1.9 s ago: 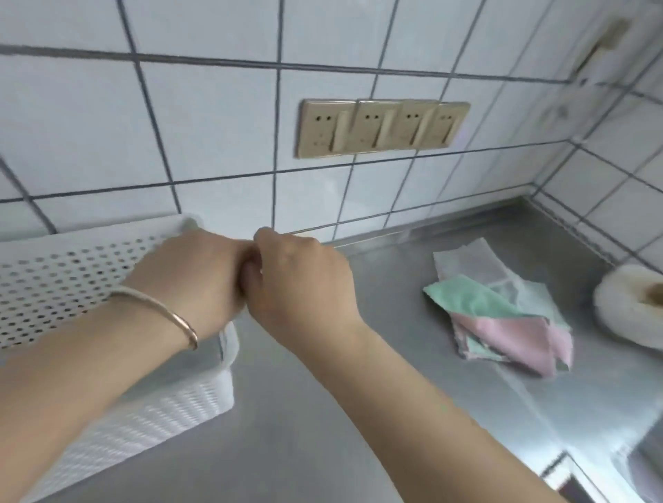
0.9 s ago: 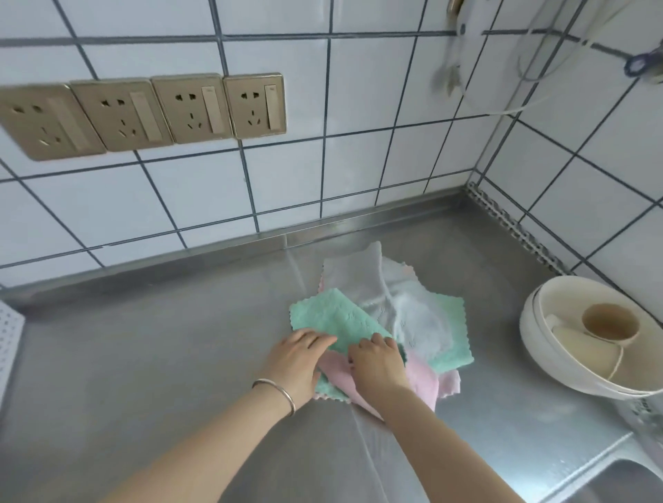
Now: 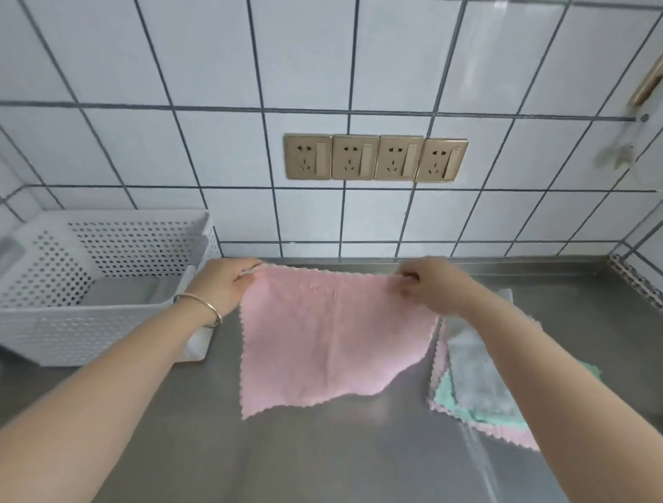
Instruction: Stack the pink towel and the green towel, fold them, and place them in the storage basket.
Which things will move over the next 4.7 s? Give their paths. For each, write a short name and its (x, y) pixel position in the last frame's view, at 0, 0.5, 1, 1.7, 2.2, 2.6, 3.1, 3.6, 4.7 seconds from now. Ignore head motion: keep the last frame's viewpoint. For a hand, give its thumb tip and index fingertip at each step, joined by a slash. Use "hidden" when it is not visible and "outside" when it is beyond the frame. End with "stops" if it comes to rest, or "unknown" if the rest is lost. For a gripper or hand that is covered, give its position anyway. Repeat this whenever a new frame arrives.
pink and green towel: (331, 332) (305, 350) (310, 395) (312, 401) (308, 386) (309, 392) (304, 438) (312, 424) (309, 418)
left hand: (255, 271)/(268, 266) (215, 394)/(226, 385) (261, 460)/(264, 457) (248, 326)/(252, 338) (278, 446)/(280, 433) (226, 460)/(252, 441) (215, 473)/(198, 477) (234, 396)/(238, 393) (318, 448)/(320, 413)
right hand: (403, 283)/(407, 291) (371, 383)/(366, 380) (345, 434)/(354, 429) (376, 334)/(381, 341) (329, 446)/(328, 432) (369, 465)/(349, 443) (387, 470)/(396, 486) (379, 399)/(377, 407) (389, 424)/(393, 429)

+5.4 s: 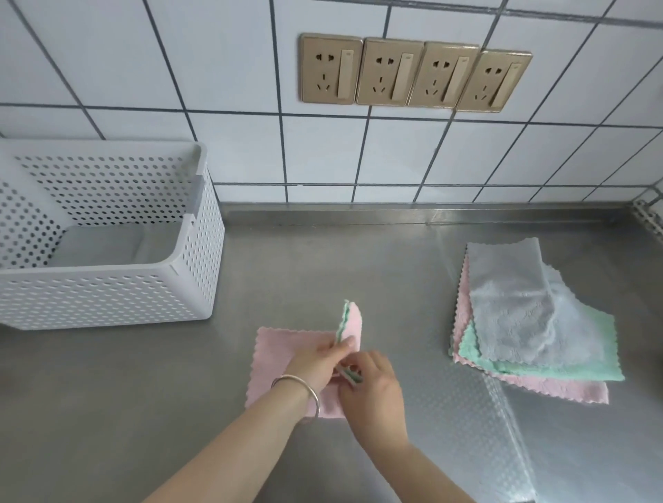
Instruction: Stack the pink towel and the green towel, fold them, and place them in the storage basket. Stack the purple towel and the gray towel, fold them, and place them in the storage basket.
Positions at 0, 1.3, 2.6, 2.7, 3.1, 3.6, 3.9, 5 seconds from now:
pink and green towel: (306, 363) (292, 369) (311, 381) (315, 378) (217, 266) (44, 195) (83, 243) (88, 238)
left hand: (354, 340)/(353, 355) (267, 355)/(262, 329) (270, 380)/(267, 385) (276, 377)/(273, 380) (160, 270)/(137, 272) outside/(10, 194) (28, 229)/(38, 239) (211, 180)/(212, 199)
right hand: (348, 381)/(341, 366) (302, 396)/(303, 368) (344, 385)/(349, 392) (348, 379)/(356, 386) (262, 263)/(274, 277) (99, 205)/(94, 205) (119, 243)/(126, 246) (227, 214)/(230, 206)

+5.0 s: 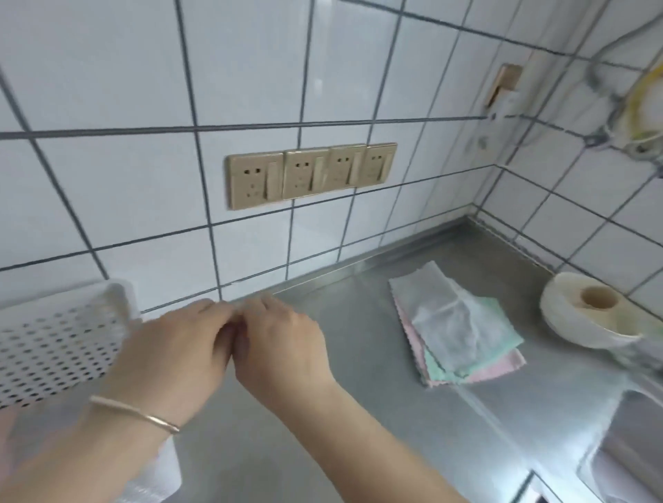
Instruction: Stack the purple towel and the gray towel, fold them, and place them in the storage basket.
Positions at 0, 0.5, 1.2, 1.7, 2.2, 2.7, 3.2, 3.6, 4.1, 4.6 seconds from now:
purple and gray towel: (448, 316) (448, 316) (458, 316) (454, 312) (351, 397) (303, 288) (354, 414) (373, 439) (356, 436) (360, 432)
left hand: (229, 329)/(227, 347) (459, 387)/(455, 386) (462, 370)/(462, 375) (443, 307)/(440, 304) (384, 302)/(378, 299) (193, 259)/(199, 249) outside outside (262, 416)/(270, 424) (268, 413)/(259, 418)
right hand: (244, 355)/(250, 346) (501, 402)/(486, 385) (479, 386)/(480, 369) (541, 294)/(527, 297) (393, 352)/(407, 363) (413, 243)/(401, 240) (440, 441)/(429, 431) (442, 473)/(448, 465) (380, 357)/(384, 366) (389, 354)/(387, 345)

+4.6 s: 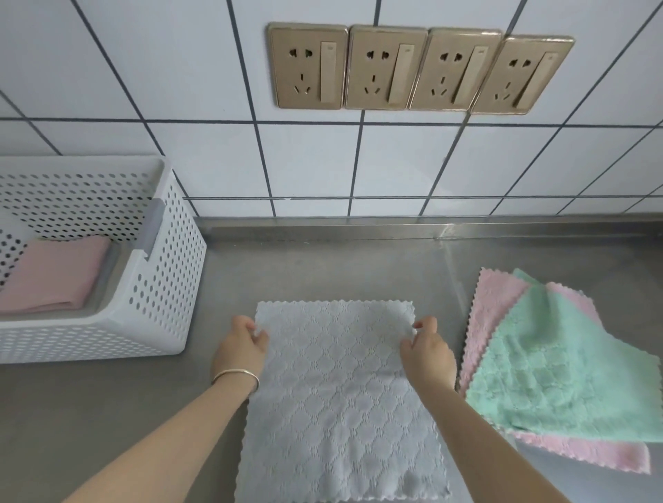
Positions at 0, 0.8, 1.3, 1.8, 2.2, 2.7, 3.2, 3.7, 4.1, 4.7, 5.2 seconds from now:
purple and gray towel: (340, 396) (338, 399) (326, 454) (326, 457) (327, 434) (327, 429) (321, 427) (320, 432) (287, 446) (278, 430) (278, 431)
left hand: (260, 330)/(252, 330) (254, 489)/(283, 468) outside (233, 427)/(240, 438) (238, 389)/(232, 397) (245, 381)/(243, 382) (344, 475)/(341, 427) (353, 489)/(356, 424) (352, 422)/(350, 449) (247, 417)/(232, 379) (263, 436)/(262, 401)
right hand: (414, 339)/(417, 328) (421, 499)/(394, 475) outside (420, 434)/(424, 446) (410, 398)/(417, 415) (405, 388)/(420, 394) (403, 450)/(427, 455) (396, 483)/(415, 477) (341, 480)/(344, 472) (297, 487)/(285, 425) (281, 463)/(286, 425)

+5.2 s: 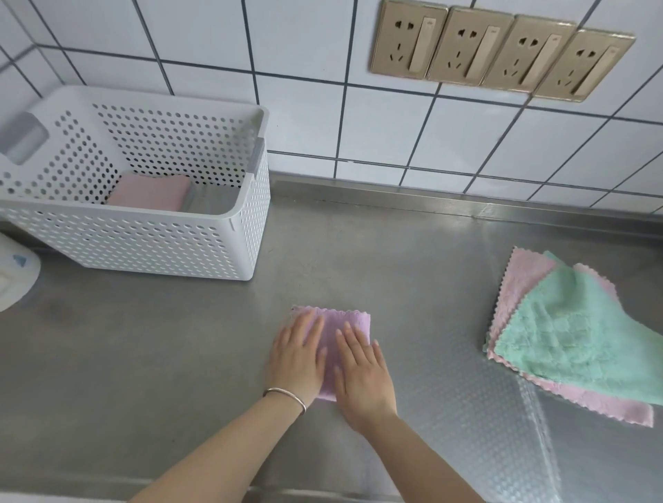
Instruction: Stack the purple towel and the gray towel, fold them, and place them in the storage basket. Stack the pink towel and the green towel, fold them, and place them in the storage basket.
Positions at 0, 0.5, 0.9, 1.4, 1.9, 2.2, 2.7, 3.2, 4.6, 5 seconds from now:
purple and gray towel: (331, 351) (331, 354) (325, 351) (331, 335) (176, 131) (203, 181) (242, 222) (232, 227) hidden hidden
pink and green towel: (577, 336) (577, 336) (577, 336) (577, 336) hidden hidden hidden hidden (596, 332) (617, 332)
left hand: (322, 349)/(318, 326) (335, 360)/(325, 322) (296, 350)/(278, 342) (295, 337)/(281, 339) (87, 98)/(91, 94) (150, 163)/(160, 161) (202, 205)/(213, 199) (204, 186)/(213, 187) (477, 368)/(497, 356) (537, 337)/(523, 341)
right hand: (338, 369)/(339, 346) (343, 357)/(354, 323) (374, 363)/(376, 345) (364, 347)/(370, 360) (206, 125)/(214, 117) (228, 165)/(238, 158) (250, 202)/(260, 203) (218, 187)/(231, 190) (537, 389)/(532, 373) (547, 371)/(548, 363)

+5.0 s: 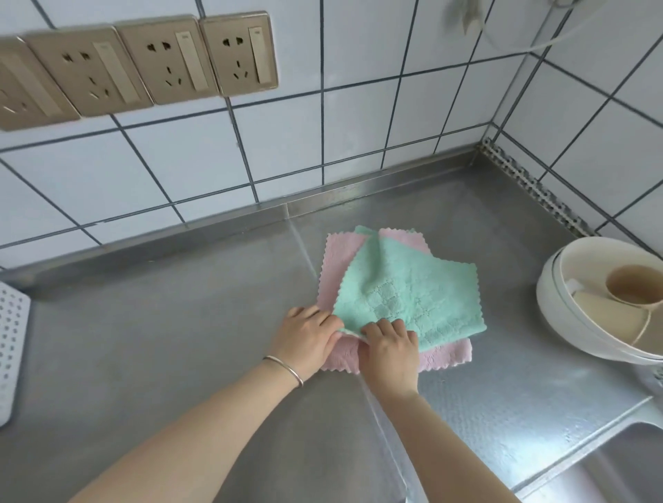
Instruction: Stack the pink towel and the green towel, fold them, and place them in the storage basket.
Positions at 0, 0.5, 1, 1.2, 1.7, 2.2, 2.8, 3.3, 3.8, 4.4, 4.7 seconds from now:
pink and green towel: (406, 290) (343, 289) (134, 337) (61, 274) (125, 350) (176, 395) (201, 387) (195, 384) (191, 384) (186, 386) (189, 449)
left hand: (335, 333)/(331, 340) (262, 283)/(270, 286) outside outside (9, 459)/(27, 457) outside (107, 349)/(107, 361) (104, 350)/(93, 353) (177, 481)/(163, 423) outside/(128, 478) outside
right hand: (368, 355)/(365, 348) (418, 286)/(408, 277) (218, 259)/(211, 258) (162, 216)/(166, 214) (263, 381)/(248, 370) (295, 436)/(277, 433) (266, 304)/(268, 308) (262, 307)/(269, 298) (230, 446)/(238, 400) (301, 426)/(275, 415) (296, 450)/(303, 454)

